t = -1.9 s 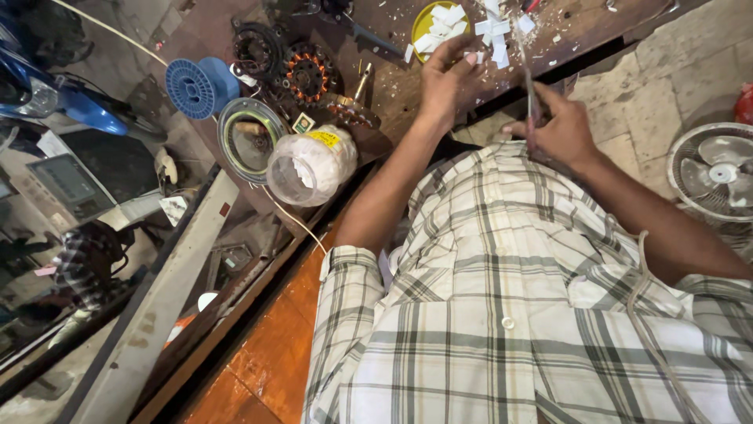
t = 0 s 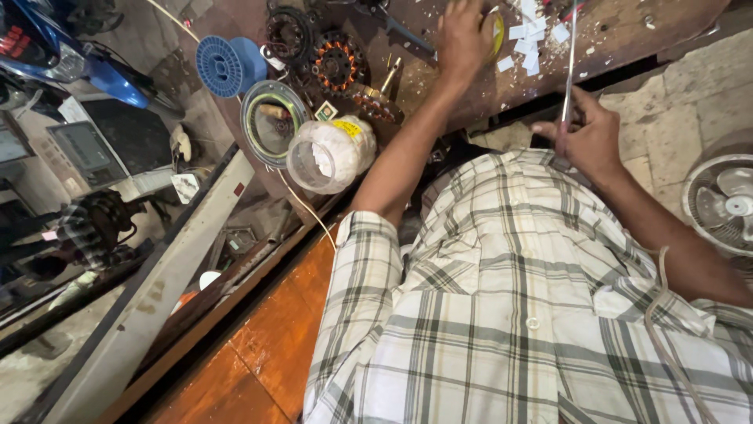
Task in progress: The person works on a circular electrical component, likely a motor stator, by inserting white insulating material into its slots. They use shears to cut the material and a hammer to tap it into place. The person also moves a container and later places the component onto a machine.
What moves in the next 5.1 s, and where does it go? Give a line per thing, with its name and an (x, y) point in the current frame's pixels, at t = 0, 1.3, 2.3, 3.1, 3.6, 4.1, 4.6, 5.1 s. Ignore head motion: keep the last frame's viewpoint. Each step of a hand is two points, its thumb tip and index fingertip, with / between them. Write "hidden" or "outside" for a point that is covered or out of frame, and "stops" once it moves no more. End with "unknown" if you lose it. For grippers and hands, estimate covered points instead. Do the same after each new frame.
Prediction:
large metal scissors: (568, 92) (545, 96) (549, 102) (551, 96) (579, 92) (570, 94) (543, 96) (540, 90)
right hand: (535, 129)/(560, 87) (514, 150)/(542, 88) (516, 140)/(540, 82) (522, 135)/(550, 81) (543, 127)/(573, 86) (536, 131)/(569, 85) (518, 146)/(543, 92) (514, 145)/(538, 90)

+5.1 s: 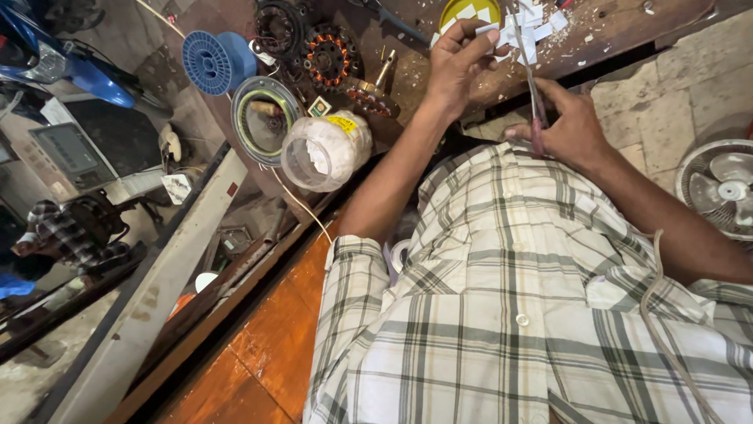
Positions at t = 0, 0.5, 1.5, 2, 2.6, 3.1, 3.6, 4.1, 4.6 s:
large metal scissors: (531, 82) (531, 82) (552, 88) (541, 79) (555, 91) (546, 82) (547, 95) (593, 75) outside
small white insulation paper piece: hidden hidden hidden hidden hidden (523, 38) (517, 54) (511, 68) (505, 82)
left hand: (494, 30)/(493, 17) (504, 36)/(506, 10) (508, 8)/outside (521, 35)/(527, 23) (506, 51)/(495, 11) (516, 36)/(518, 21) (516, 47)/(516, 38) (517, 53)/(518, 37) (496, 76)/(498, 65)
right hand: (506, 138)/(528, 82) (507, 139)/(529, 80) (523, 121)/(545, 78) (504, 132)/(527, 70) (519, 126)/(547, 78) (512, 134)/(537, 82) (515, 135)/(532, 77) (538, 109)/(572, 57) (520, 95)/(526, 67)

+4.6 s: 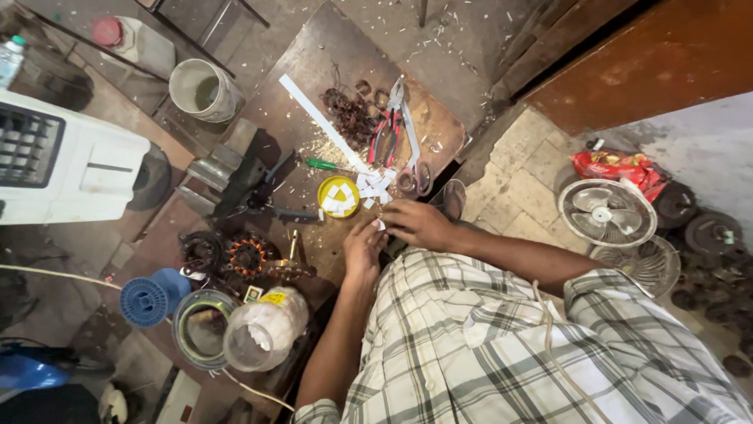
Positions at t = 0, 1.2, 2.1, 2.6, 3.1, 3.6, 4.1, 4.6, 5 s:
copper-wound stator with shaft: (289, 270) (289, 270) (293, 271) (324, 238) (323, 229) (333, 223) (334, 229) (330, 235) (328, 232)
small white insulation paper piece: (380, 225) hidden (389, 216) (373, 226) (323, 200) hidden hidden hidden hidden
left hand: (375, 223)/(374, 215) (359, 237)/(360, 233) (316, 273)/(298, 268) (324, 233)/(309, 226) (314, 221)/(312, 208) (324, 223)/(322, 212) (331, 228)/(317, 227) stops
right hand: (391, 230)/(383, 213) (369, 240)/(368, 235) (395, 220)/(394, 214) (377, 228)/(378, 222) (331, 219)/(332, 213) (336, 219)/(332, 213) (383, 168)/(384, 159) (369, 178)/(360, 164) (354, 173)/(344, 161)

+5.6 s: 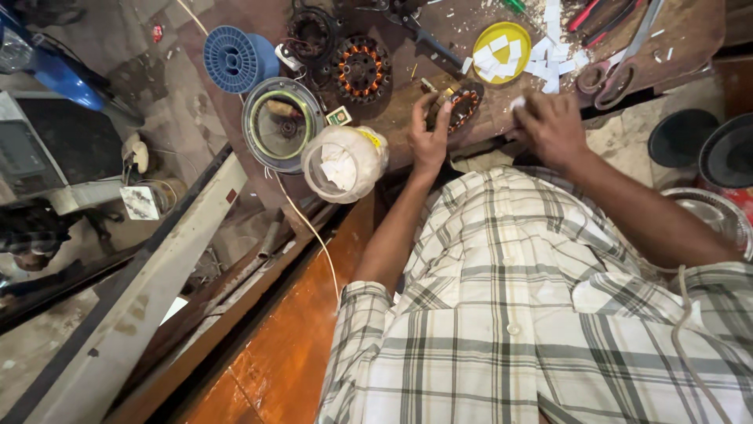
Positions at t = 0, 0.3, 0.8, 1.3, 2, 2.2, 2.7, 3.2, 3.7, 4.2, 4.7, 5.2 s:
copper-wound stator with shaft: (458, 106) (462, 91) (463, 89) (459, 87) (452, 85) (460, 87) (460, 92) (467, 90) (463, 93) (459, 98) stops
small white insulation paper piece: (518, 104) (486, 101) (496, 116) hidden hidden hidden hidden hidden hidden hidden hidden hidden
left hand: (448, 102)/(435, 88) (468, 102)/(462, 89) (466, 79)/(459, 58) (471, 81)/(456, 50) (456, 58)/(454, 40) (456, 68)/(459, 60) (451, 82)/(456, 65) (458, 85)/(442, 76) (452, 92)/(439, 81) (456, 85)/(443, 77) (443, 86)/(448, 67) (440, 93)/(441, 80)
right hand: (517, 133)/(518, 107) (494, 105)/(495, 94) (499, 76)/(498, 68) (506, 117)/(503, 108) (471, 85)/(471, 73) (479, 76)/(484, 68) (463, 89)/(464, 79) (516, 60)/(519, 45) (533, 53)/(536, 39) (532, 55)/(533, 43) (463, 95)/(465, 89) (457, 104)/(456, 89)

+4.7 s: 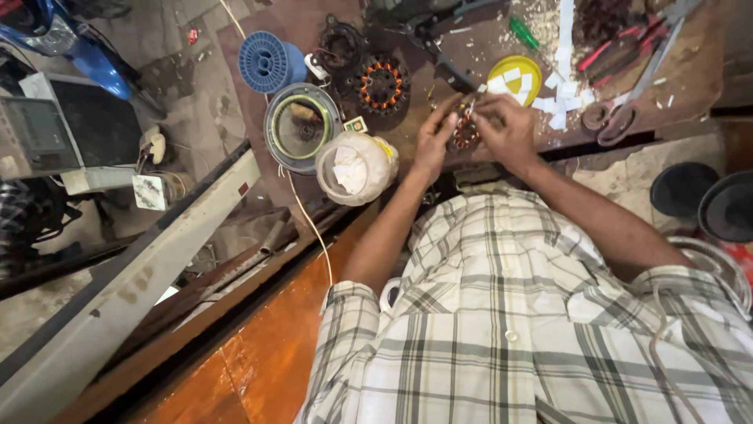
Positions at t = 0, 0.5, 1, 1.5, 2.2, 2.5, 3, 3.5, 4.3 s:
left hand: (457, 108)/(463, 92) (454, 114)/(455, 103) (460, 119)/(447, 111) (461, 120)/(447, 113) (457, 116)/(458, 98) (457, 115)/(461, 99) (463, 118)/(450, 108) stops
right hand: (475, 118)/(477, 113) (468, 126)/(469, 112) (545, 106)/(552, 89) (536, 100)/(535, 95) (470, 121)/(475, 116) (468, 125)/(469, 112) (539, 88)/(542, 76) (554, 81)/(557, 69) (501, 118)/(503, 111)

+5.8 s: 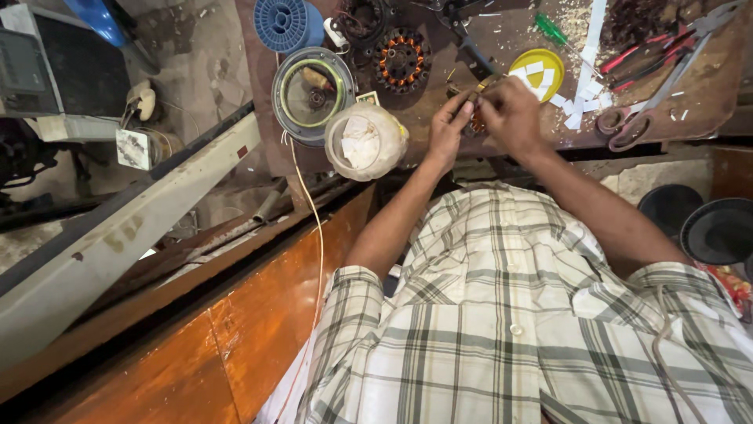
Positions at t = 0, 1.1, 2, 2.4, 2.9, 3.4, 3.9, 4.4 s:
small white insulation paper piece: hidden hidden (533, 94) (512, 97) (480, 102) (480, 97) hidden hidden
left hand: (475, 95)/(478, 79) (476, 101)/(462, 92) (474, 104)/(461, 91) (480, 94)/(466, 80) (472, 93)/(479, 74) (469, 97)/(475, 82) (477, 99)/(465, 90) (468, 78)/(455, 74)
right hand: (482, 102)/(485, 97) (584, 90)/(585, 77) (538, 103)/(544, 91) (516, 107)/(519, 99) (488, 103)/(492, 100) (484, 103)/(487, 91) (567, 113)/(572, 97) (518, 98)/(526, 82)

